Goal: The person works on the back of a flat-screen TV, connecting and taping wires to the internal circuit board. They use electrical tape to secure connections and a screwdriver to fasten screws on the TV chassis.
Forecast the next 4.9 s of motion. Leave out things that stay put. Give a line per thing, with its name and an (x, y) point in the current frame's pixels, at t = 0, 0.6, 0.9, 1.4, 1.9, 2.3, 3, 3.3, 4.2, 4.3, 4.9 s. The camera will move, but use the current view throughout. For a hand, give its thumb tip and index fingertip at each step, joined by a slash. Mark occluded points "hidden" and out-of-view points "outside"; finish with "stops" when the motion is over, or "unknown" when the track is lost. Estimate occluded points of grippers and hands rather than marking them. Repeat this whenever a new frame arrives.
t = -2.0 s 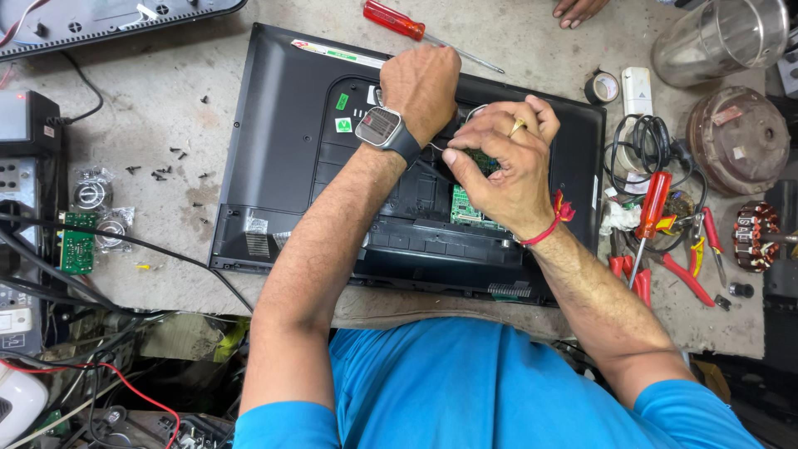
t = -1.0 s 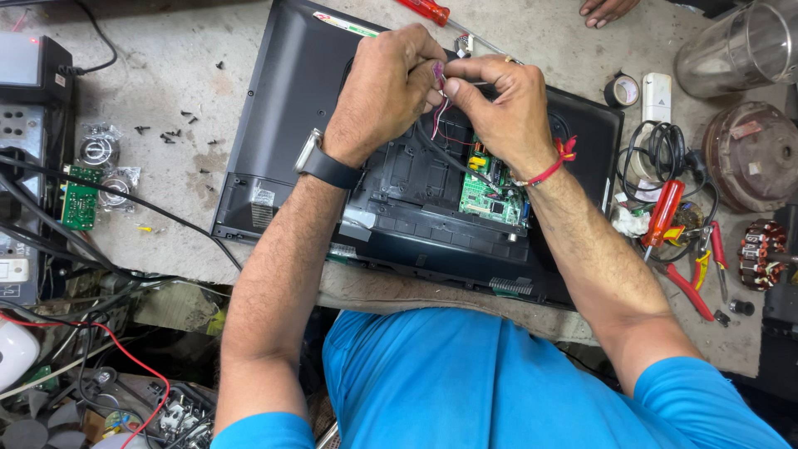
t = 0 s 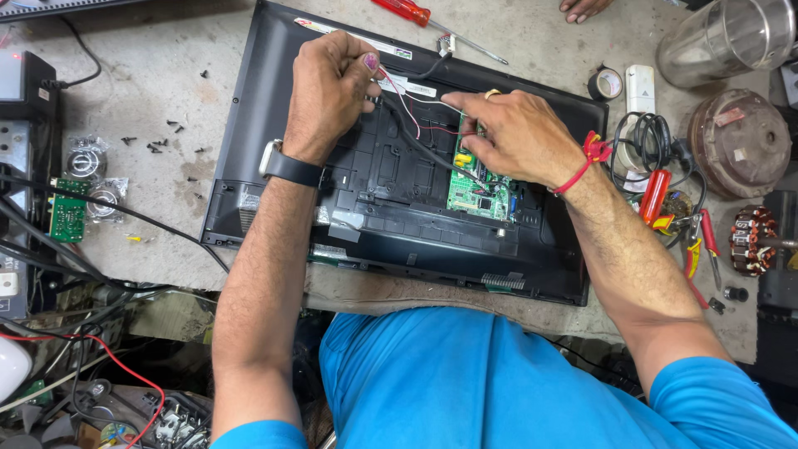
thin red and white wires: (404, 105) (418, 98) (446, 115) (461, 117) (460, 115) (455, 107) (450, 120) (467, 125) (468, 107) (466, 108) (458, 112)
left hand: (370, 53)/(374, 60) (414, 42)/(422, 48) (452, 61)/(445, 26) (470, 87)/(452, 3) (476, 85)/(467, 4) (435, 115)/(446, 93) (424, 123)/(436, 112) (478, 147)/(473, 64) (452, 105)/(461, 98) (446, 108)/(451, 105) (430, 115)/(438, 114)
right hand: (466, 144)/(447, 99) (449, 129)/(441, 129) (449, 128)/(452, 119) (473, 96)/(463, 87) (472, 99)/(473, 93) (481, 110)/(490, 108) (478, 125)/(483, 120) (483, 124)/(488, 117) (486, 111)/(490, 109) (486, 109)/(490, 107) (467, 93)/(470, 86)

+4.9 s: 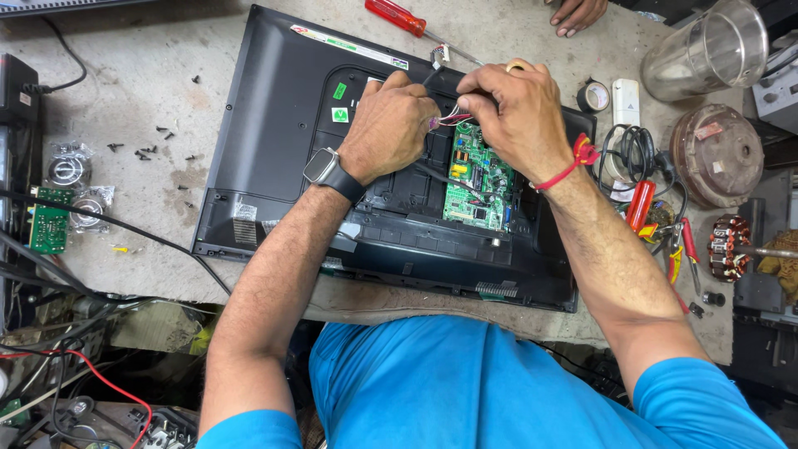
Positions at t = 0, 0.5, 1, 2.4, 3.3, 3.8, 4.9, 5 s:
roll of black electrical tape: (592, 96) (592, 96) (592, 96) (592, 96) (592, 96) (592, 96) (472, 141) (465, 131)
thin red and white wires: (453, 117) (451, 109) (429, 105) (432, 112) (437, 119) (445, 112) (461, 97) (461, 97)
left hand: (425, 121)/(433, 119) (428, 115)/(434, 115) (429, 121)/(426, 124) (421, 115)/(424, 115) (422, 125)/(425, 133) (439, 116)/(442, 108) (441, 108)/(440, 107) (440, 108)/(439, 108)
right hand: (461, 99)/(465, 92) (475, 113)/(484, 119) (439, 109)/(426, 89) (444, 116)/(438, 105) (456, 125)/(451, 115) (450, 124)/(467, 122) (475, 161)/(478, 155) (446, 152)/(459, 150)

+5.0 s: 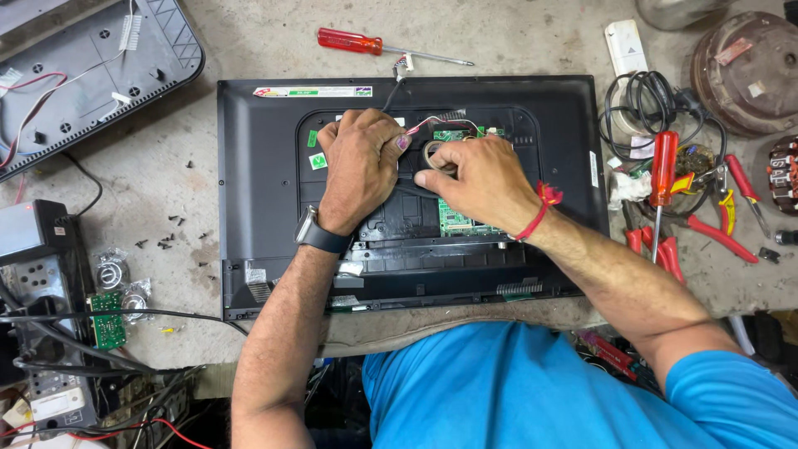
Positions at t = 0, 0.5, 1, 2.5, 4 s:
roll of black electrical tape: (435, 156) (416, 140) (425, 136) (382, 130) (392, 125)
thin red and white wires: (424, 122) (408, 128) (413, 126) (389, 164) (389, 143)
left hand: (406, 140)/(407, 138) (396, 139)/(399, 140) (408, 141)/(405, 145) (377, 152)/(391, 145) (379, 149)/(375, 143)
right hand: (421, 181)/(435, 174) (408, 162)/(420, 157) (427, 163)/(425, 146) (391, 166)/(389, 144) (403, 162)/(405, 139)

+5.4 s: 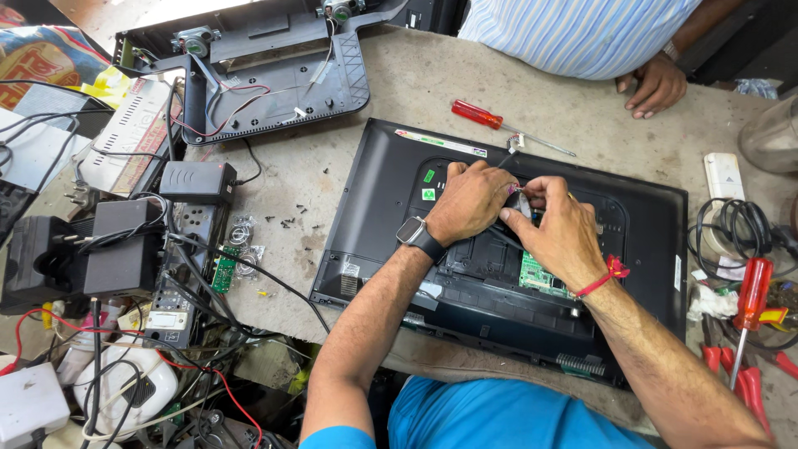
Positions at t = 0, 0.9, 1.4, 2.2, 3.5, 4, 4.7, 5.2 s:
roll of black electrical tape: (520, 206) (526, 205) (517, 223) (535, 223) hidden hidden (712, 169) (712, 169)
thin red and white wires: (521, 190) hidden hidden (520, 201) (541, 177) (546, 188) (519, 195) (528, 197)
left hand: (508, 189)/(513, 186) (503, 202)/(499, 193) (496, 203)/(494, 196) (520, 196)/(508, 206) (525, 194)/(519, 193) (530, 200)/(526, 180) (518, 178)/(527, 167) (522, 190)/(522, 183)
right hand: (504, 214)/(535, 188) (506, 212)/(536, 188) (499, 233)/(526, 201) (511, 239)/(548, 193) (456, 314)/(477, 322) (680, 167)/(699, 155) (538, 191)/(546, 194) (533, 195)/(537, 194)

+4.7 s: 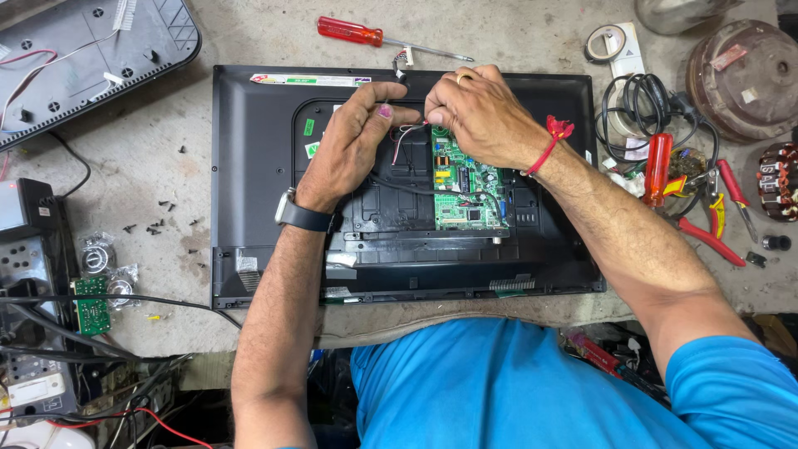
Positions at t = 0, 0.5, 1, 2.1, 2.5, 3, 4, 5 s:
thin red and white wires: (407, 132) (418, 130) (422, 125) (427, 139) (432, 136) (415, 141) (387, 144) (387, 144)
black cable with white connector: (400, 76) (400, 76) (400, 76) (400, 76) (400, 76) (400, 76) hidden (359, 183)
left hand: (400, 112)/(408, 94) (410, 123)/(408, 114) (415, 135)/(407, 127) (403, 152)/(420, 138) (398, 152)/(422, 150) (395, 143)/(400, 119) (253, 210)/(240, 181) (322, 239)/(298, 199)
right hand: (429, 119)/(439, 119) (424, 125)/(428, 124) (420, 119)/(434, 95) (434, 126)/(427, 122) (438, 122)/(437, 116) (504, 79)/(505, 65) unknown

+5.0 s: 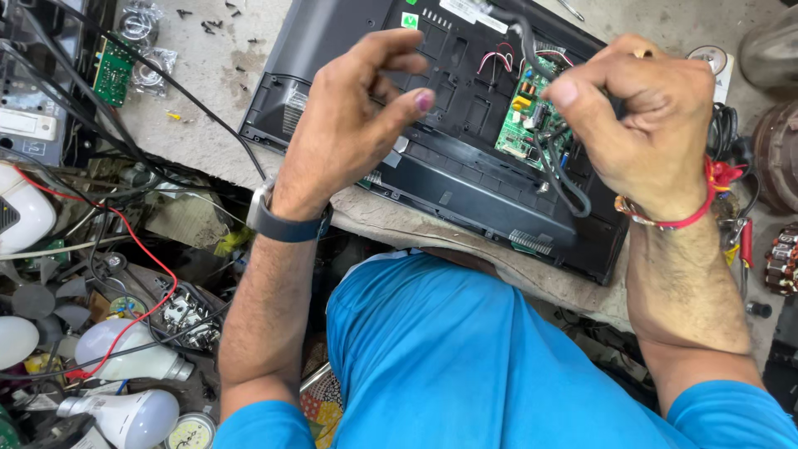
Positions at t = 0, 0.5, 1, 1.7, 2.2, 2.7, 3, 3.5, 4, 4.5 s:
long red-handled screwdriver: (567, 6) hidden hidden (493, 81) (481, 98) (503, 81) (523, 59) (534, 79) (534, 70) (544, 35)
black cable with white connector: (521, 27) outside stops
left hand: (430, 86)/(418, 32) (350, 128)/(343, 108) (350, 147)/(345, 131) (352, 151)/(346, 135) (363, 144)/(355, 120) (481, 130)/(472, 39) (558, 68)/(471, 7) (508, 127)/(522, 22) (492, 127)/(519, 14) (510, 126)/outside

